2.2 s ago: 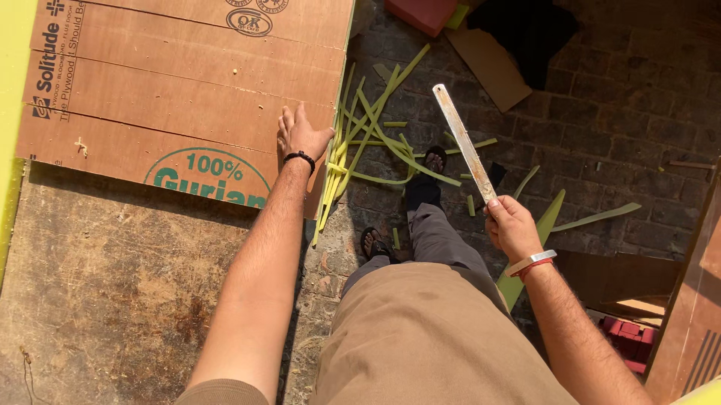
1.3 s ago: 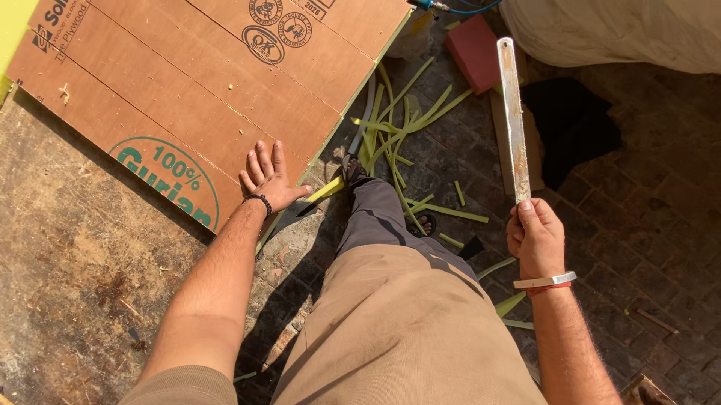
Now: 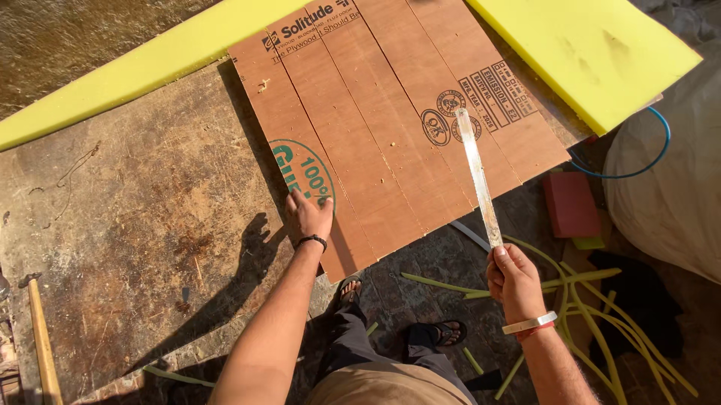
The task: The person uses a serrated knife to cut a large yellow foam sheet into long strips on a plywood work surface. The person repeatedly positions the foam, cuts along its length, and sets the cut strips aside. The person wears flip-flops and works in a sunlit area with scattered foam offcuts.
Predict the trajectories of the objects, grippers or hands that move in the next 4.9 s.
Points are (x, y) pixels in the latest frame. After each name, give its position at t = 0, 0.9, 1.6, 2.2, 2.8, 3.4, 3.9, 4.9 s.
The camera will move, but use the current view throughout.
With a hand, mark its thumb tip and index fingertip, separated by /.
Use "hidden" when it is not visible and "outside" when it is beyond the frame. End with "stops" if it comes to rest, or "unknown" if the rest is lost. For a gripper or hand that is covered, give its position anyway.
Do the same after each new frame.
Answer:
long serrated metal blade: (479, 180) (484, 239) (517, 283) (531, 277) (512, 263) (462, 244) (463, 239) (524, 241)
yellow foam strip with plywood backing: (295, 160) (288, 125) (347, 196) (358, 192) (393, 172) (433, 173) (424, 171) (463, 222)
left hand: (331, 199)/(295, 186) (278, 220)/(269, 180) (425, 195)/(425, 195) (464, 173)/(457, 174) (474, 204)/(463, 172) (469, 215)/(466, 179) (469, 207)/(469, 178) (494, 196)/(512, 171)
right hand: (499, 246)/(494, 260) (472, 305)/(462, 314) (497, 346)/(484, 353) (522, 339)/(511, 346) (504, 321)/(493, 330) (447, 287)/(438, 294) (443, 293)/(435, 301) (480, 287)/(468, 289)

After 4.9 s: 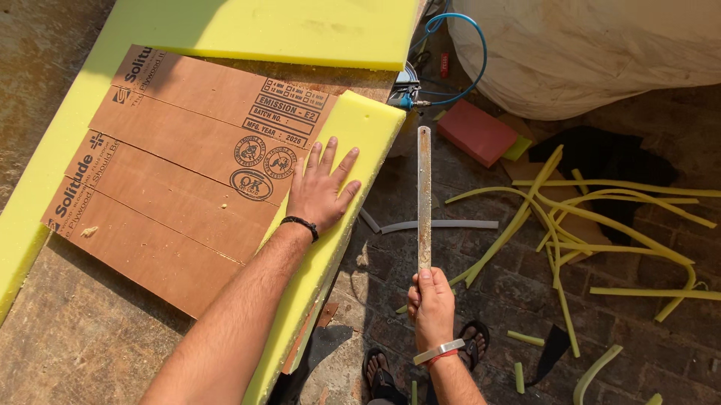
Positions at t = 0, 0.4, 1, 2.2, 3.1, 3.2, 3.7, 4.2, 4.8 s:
long serrated metal blade: (425, 199) (408, 109) (379, 196) (358, 215) hidden hidden (351, 275) (343, 303) (322, 273)
yellow foam strip with plywood backing: (321, 242) (331, 231) (332, 236) (320, 232) (305, 211) (303, 208) (328, 230) (315, 233) (307, 223)
left hand: (355, 185)/(352, 151) (365, 166)/(358, 133) (365, 161)/(359, 129) (337, 230)/(323, 193) unknown
right hand: (425, 274)/(417, 285) (402, 181)/(393, 193) (378, 241)/(372, 256) (359, 288)/(353, 302) (371, 262)/(365, 275) (351, 281)/(345, 294) (352, 323)/(345, 335) (343, 364)/(336, 380) (319, 380)/(314, 396)

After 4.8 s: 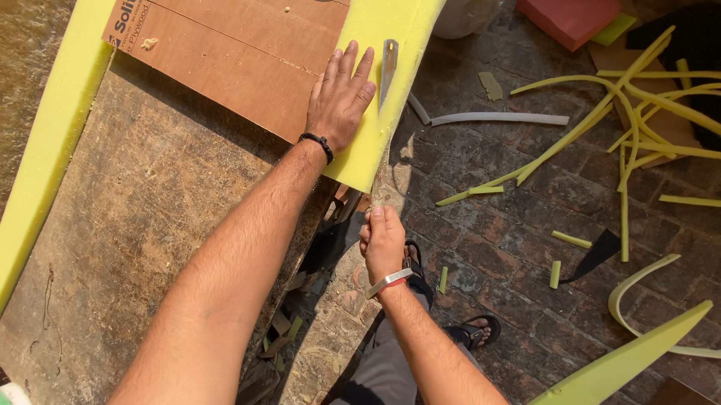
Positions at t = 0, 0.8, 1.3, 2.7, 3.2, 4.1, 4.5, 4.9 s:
long serrated metal blade: (386, 126) (517, 180) (496, 135) (472, 84) outside (450, 9) (424, 64) (406, 105)
yellow foam strip with plywood backing: (377, 62) (361, 37) (298, 11) (291, 53) (384, 63) (390, 74) (391, 80) (371, 79)
long thin yellow foam offcut: hidden (509, 47) (463, 162) stops
left hand: (375, 89)/(368, 52) (395, 113)/(368, 78) (449, 67)/(442, 19) (439, 38)/(420, 11) outside outside outside outside
right hand: (375, 229)/(368, 244) (468, 259)/(454, 267) (471, 213)/(460, 224) (430, 175)/(419, 187) (474, 45)/(461, 62) (438, 72)/(428, 87) (416, 123)/(407, 138) (402, 171)/(394, 185)

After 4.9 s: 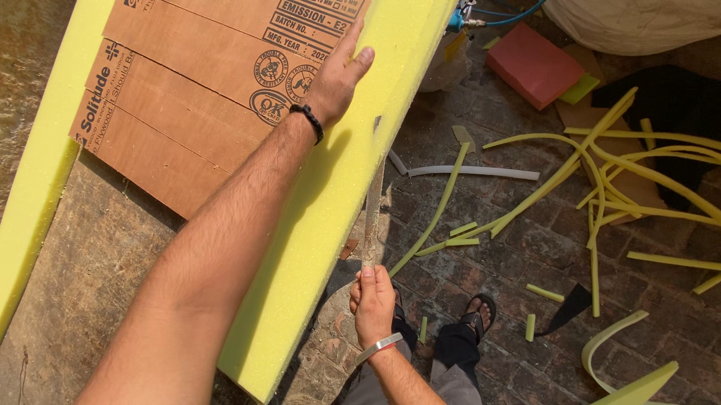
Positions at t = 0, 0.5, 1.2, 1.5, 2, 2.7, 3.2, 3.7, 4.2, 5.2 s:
long serrated metal blade: (373, 194) (372, 182) (351, 217) (353, 163) (330, 273) (502, 258) (555, 351) outside outside outside
yellow foam strip with plywood backing: (332, 186) (348, 149) (345, 139) (332, 153) (333, 165) (356, 128) (382, 105) outside hidden hidden
long thin yellow foam offcut: hidden hidden hidden hidden hidden (452, 109) (501, 177) stops
left hand: (373, 67)/(363, 27) (355, 131)/(343, 90) (352, 73)/(339, 40) (316, 212)/(305, 172) (317, 212)/(307, 175) (330, 235)/(291, 191) (343, 250)/(322, 231) outside outside unknown
right hand: (369, 260)/(362, 273) (369, 239)/(362, 252) (349, 278)/(343, 292) (349, 266)/(344, 279) (327, 334)/(321, 346) (466, 335)/(453, 342) outside outside outside outside

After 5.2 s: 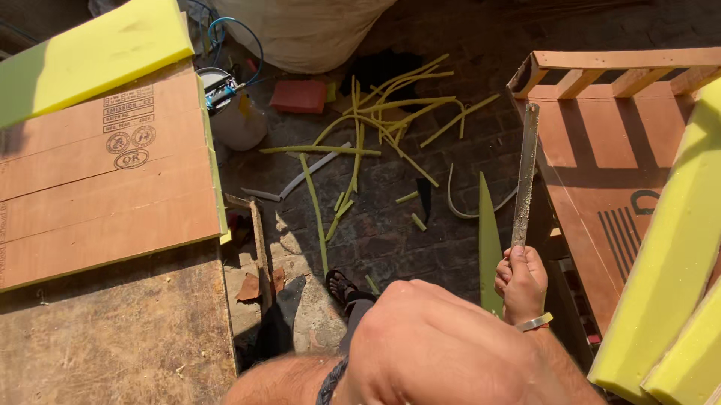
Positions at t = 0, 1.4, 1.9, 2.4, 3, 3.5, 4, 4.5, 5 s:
long serrated metal blade: (525, 177) (316, 101) (249, 121) (222, 199) (280, 230) (329, 229) (280, 254) (260, 294) (275, 316)
yellow foam strip with plywood backing: (101, 244) (76, 243) (96, 346) (169, 404) outside outside (127, 389) (135, 367) (136, 370)
left hand: (480, 374)/(488, 376) (166, 227)/(152, 254) outside outside (223, 264)/(220, 266) (256, 256)/(253, 259) (236, 282)/(208, 277) (221, 293)/(195, 285) (218, 294)/(193, 286)
right hand: (517, 248)/(509, 258) (344, 145)/(344, 155) (288, 147)/(292, 155) (268, 218)/(274, 227) (323, 260)/(326, 270) (363, 264)/(365, 276) (326, 275)/(332, 284) (298, 314)/(303, 324) (309, 333)/(315, 343)

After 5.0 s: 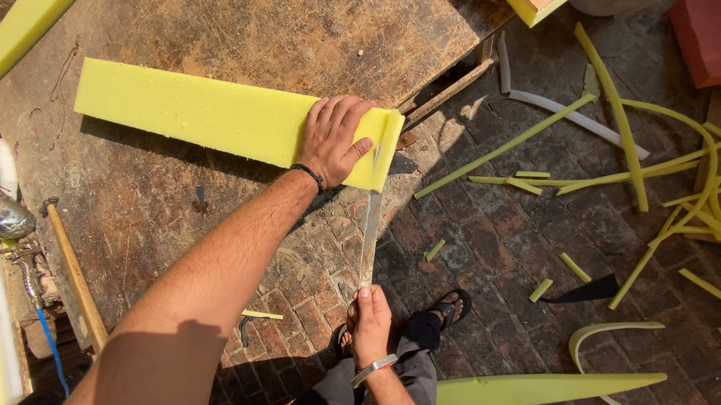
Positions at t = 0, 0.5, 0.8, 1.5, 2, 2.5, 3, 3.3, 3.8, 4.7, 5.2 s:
long serrated metal blade: (373, 214) (405, 212) (440, 154) (447, 85) (415, 101) (346, 186) (334, 211) (362, 146) (319, 181) (247, 288) (266, 292)
yellow foam strip with plywood backing: (237, 121) (236, 126) (261, 148) (322, 164) (320, 173) (325, 168) (311, 175) (302, 170) (295, 166) hidden hidden
left hand: (371, 141)/(368, 101) (382, 107)/(374, 76) (401, 68)/(384, 20) (413, 84)/(414, 27) (411, 68)/(413, 22) (407, 53)/(412, 17) (285, 223)/(283, 180) (310, 179)/(307, 132) (313, 160)/(321, 109) unknown
right hand: (370, 268)/(362, 281) (384, 285)/(375, 293) (408, 229)/(397, 236) (397, 167)/(384, 176) (363, 186)/(351, 196) (317, 236)/(307, 245) (305, 263)/(298, 271) (319, 234)/(309, 241) (288, 253)/(280, 260) (224, 327)/(216, 334) (230, 345)/(222, 347)

